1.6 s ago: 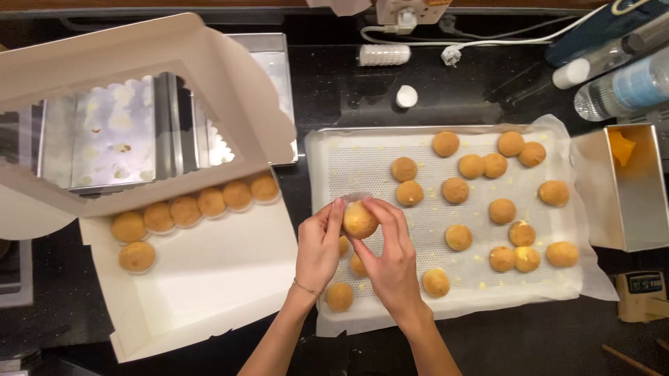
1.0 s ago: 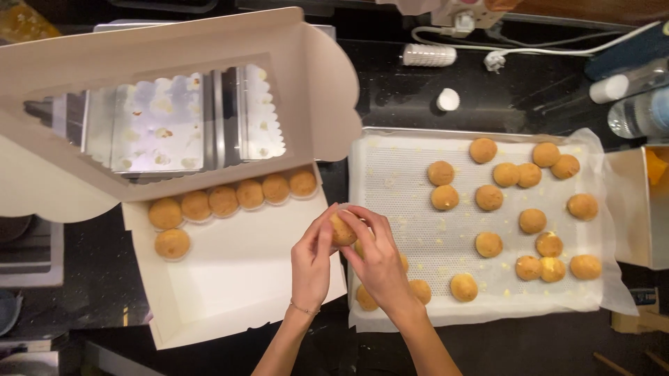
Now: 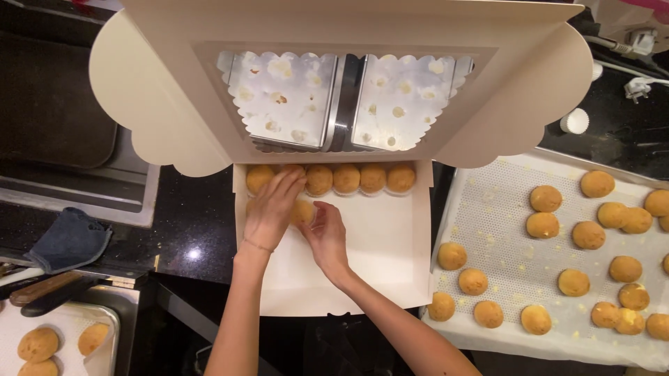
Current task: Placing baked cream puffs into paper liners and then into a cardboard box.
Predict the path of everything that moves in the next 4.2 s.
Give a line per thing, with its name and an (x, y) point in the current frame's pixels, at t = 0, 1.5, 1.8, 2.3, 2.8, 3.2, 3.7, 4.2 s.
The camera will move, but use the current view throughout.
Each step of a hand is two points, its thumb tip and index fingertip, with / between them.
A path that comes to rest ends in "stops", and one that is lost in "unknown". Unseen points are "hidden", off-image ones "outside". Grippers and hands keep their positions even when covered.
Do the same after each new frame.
golden cream puff: (613, 214) (613, 214) (613, 214) (613, 214) (613, 214) (613, 214) (627, 221) (626, 270)
white paper liner: hidden hidden (567, 122) (580, 127) (641, 253) (569, 291) (569, 254) (580, 255)
left hand: (286, 198)/(297, 175) (502, 231)/(510, 222) (600, 125)/(605, 108) (577, 127)/(579, 112) (658, 251)/(644, 240) (574, 282)/(564, 276) (578, 251)/(560, 245) (597, 248)/(585, 246)
right hand: (299, 224)/(315, 204) (603, 135)/(608, 142) (575, 124)/(582, 125) (598, 128)/(599, 118) (657, 255)/(659, 253) (632, 244)/(643, 231) (629, 239)/(635, 216) (624, 285)/(646, 254)

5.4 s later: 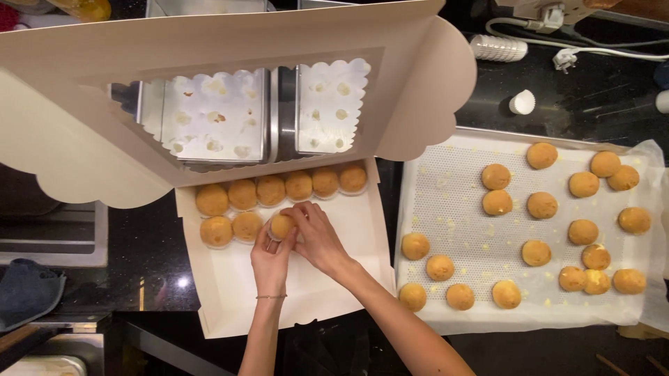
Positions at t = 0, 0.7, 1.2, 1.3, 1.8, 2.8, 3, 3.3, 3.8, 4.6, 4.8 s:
golden cream puff: (281, 226) (272, 213) (275, 208) stops
golden cream puff: (535, 252) (535, 252) (535, 252) (535, 252) (535, 252) (531, 234) (549, 239) (495, 228) (395, 231) (323, 223) (315, 210)
white paper liner: (277, 233) (272, 221) (276, 216) stops
white paper liner: hidden hidden hidden (519, 97) (512, 97) (494, 203) (480, 208) (458, 222) (390, 214) (316, 226) (310, 216)
left hand: (294, 232)/(281, 217) (242, 249)/(234, 237) (421, 210)/(420, 207) (511, 153)/(512, 152) (526, 100)/(535, 85) (508, 198)/(497, 192) (494, 199)/(486, 197) (478, 218)/(472, 213) (378, 220)/(389, 217) (332, 228)/(324, 212) (315, 220)/(308, 210)
right hand: (291, 245)/(285, 212) (281, 228)/(290, 203) (536, 99)/(554, 101) (526, 98)/(539, 100) (523, 106)/(523, 99) (532, 242)/(546, 221) (545, 241)/(564, 224) (501, 243)/(517, 205) (393, 250)/(412, 211) (320, 245)/(325, 195) (309, 228)/(320, 186)

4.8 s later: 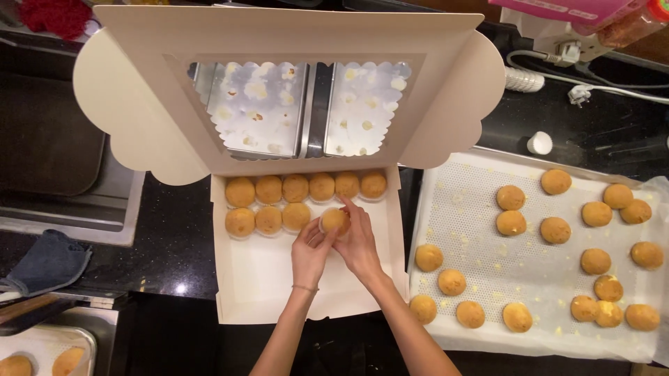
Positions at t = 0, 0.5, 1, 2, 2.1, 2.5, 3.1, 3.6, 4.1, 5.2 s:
golden cream puff: (333, 221) (321, 210) stops
golden cream puff: (636, 211) (636, 211) (636, 211) (636, 211) (636, 211) (641, 203) outside (416, 278) (327, 275) (349, 207)
white paper liner: (328, 227) (321, 220) stops
white paper liner: hidden hidden hidden (603, 160) (611, 196) (518, 259) (535, 259) (409, 284) (318, 264) (346, 218)
left hand: (334, 231)/(327, 221) (305, 242)/(294, 229) (322, 248)/(326, 245) (587, 152)/(579, 148) (588, 184)/(580, 180) (495, 248)/(487, 247) (504, 246)/(498, 240) (402, 270)/(403, 257) (309, 262)/(324, 254) (322, 242)/(313, 231)
right hand: (328, 238)/(342, 197) (324, 220)/(341, 199) (571, 141)/(583, 137) (588, 158)/(618, 136) (602, 190)/(621, 170) (632, 213)/(657, 188) (665, 216)/outside (411, 310)/(426, 261) (324, 298)/(325, 260) (351, 212)/(368, 205)

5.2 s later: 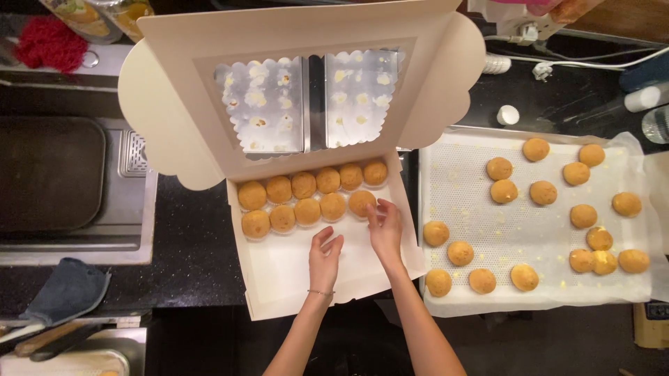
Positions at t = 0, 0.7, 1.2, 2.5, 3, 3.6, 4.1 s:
golden cream puff: (581, 261) (581, 261) (581, 261) (581, 261) (581, 261) (580, 259) (595, 265)
white paper liner: hidden hidden (519, 105) (511, 119) (501, 113) (521, 120) (482, 206)
left hand: (341, 238)/(331, 229) (389, 221)/(388, 213) (536, 105)/(536, 96) (506, 117)/(508, 112) (492, 110)/(496, 99) (520, 115)/(521, 111) (480, 205)/(479, 190)
right hand: (365, 207)/(379, 199) (547, 119)/(550, 122) (510, 116)/(510, 115) (626, 270)/(651, 247) (649, 196)/(656, 185) (598, 263)/(589, 246) (601, 278)/(601, 251)

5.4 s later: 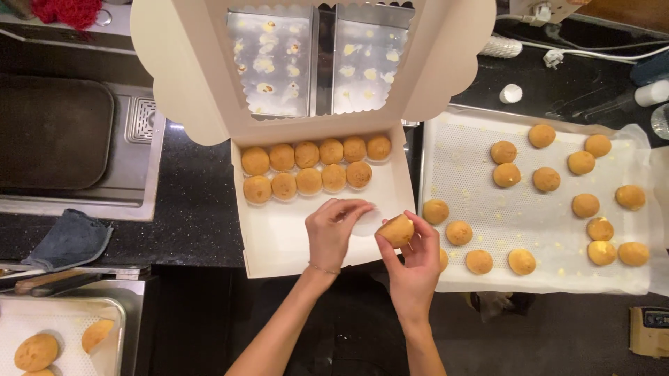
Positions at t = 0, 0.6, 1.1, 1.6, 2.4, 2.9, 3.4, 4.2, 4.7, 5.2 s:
golden cream puff: (396, 231) (390, 218) (484, 204) (486, 210) (486, 210) (486, 210) (489, 205) (423, 217) (385, 208) (397, 191)
white paper liner: (365, 220) (362, 228) (429, 249) (483, 266) (420, 263) (362, 224) (401, 231) (398, 218) (377, 208) (391, 196)
left hand: (364, 207)/(365, 204) (362, 208)/(365, 208) (429, 227)/(433, 225) (490, 238)/(485, 230) (409, 265)/(415, 253) (366, 221)/(363, 216) (405, 226)/(400, 220) (394, 212)/(407, 203) (380, 206)/(382, 193) (379, 199)/(380, 196)
right hand: (378, 239)/(405, 213) (386, 225)/(399, 205) (474, 205)/(494, 194) (526, 205)/(514, 203) (455, 266)/(449, 247) (375, 242)/(376, 216) (479, 222)/(484, 196) (413, 231)/(426, 199) (378, 222)/(393, 192) (400, 204)/(395, 178)

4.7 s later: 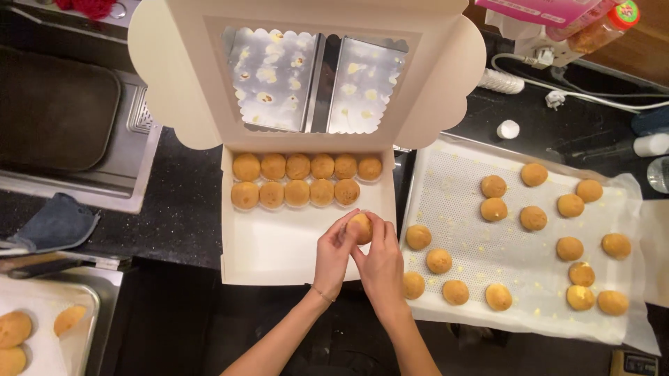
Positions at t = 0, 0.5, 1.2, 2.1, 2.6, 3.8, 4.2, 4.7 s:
golden cream puff: (360, 228) (378, 210) (394, 196) stops
golden cream puff: (455, 292) (455, 292) (455, 292) (493, 301) (516, 311) (272, 244) (259, 228) (283, 230)
white paper liner: (353, 227) (372, 214) (393, 205) stops
white paper liner: hidden hidden (360, 236) (483, 322) (491, 330) (257, 249) (254, 235) (282, 239)
left hand: (354, 226)/(359, 211) (361, 215)/(363, 212) (339, 216)/(346, 211) (440, 298)/(434, 291) (449, 301)/(439, 296) (283, 246)/(265, 220) (223, 244)/(214, 228) (353, 241)/(361, 248)
right hand: (351, 241)/(368, 213) (380, 223)/(377, 197) (361, 235)/(373, 231) (478, 315)/(481, 290) (496, 318)/(501, 294) (283, 261)/(284, 227) (261, 239)/(277, 208) (518, 225)/(506, 227)

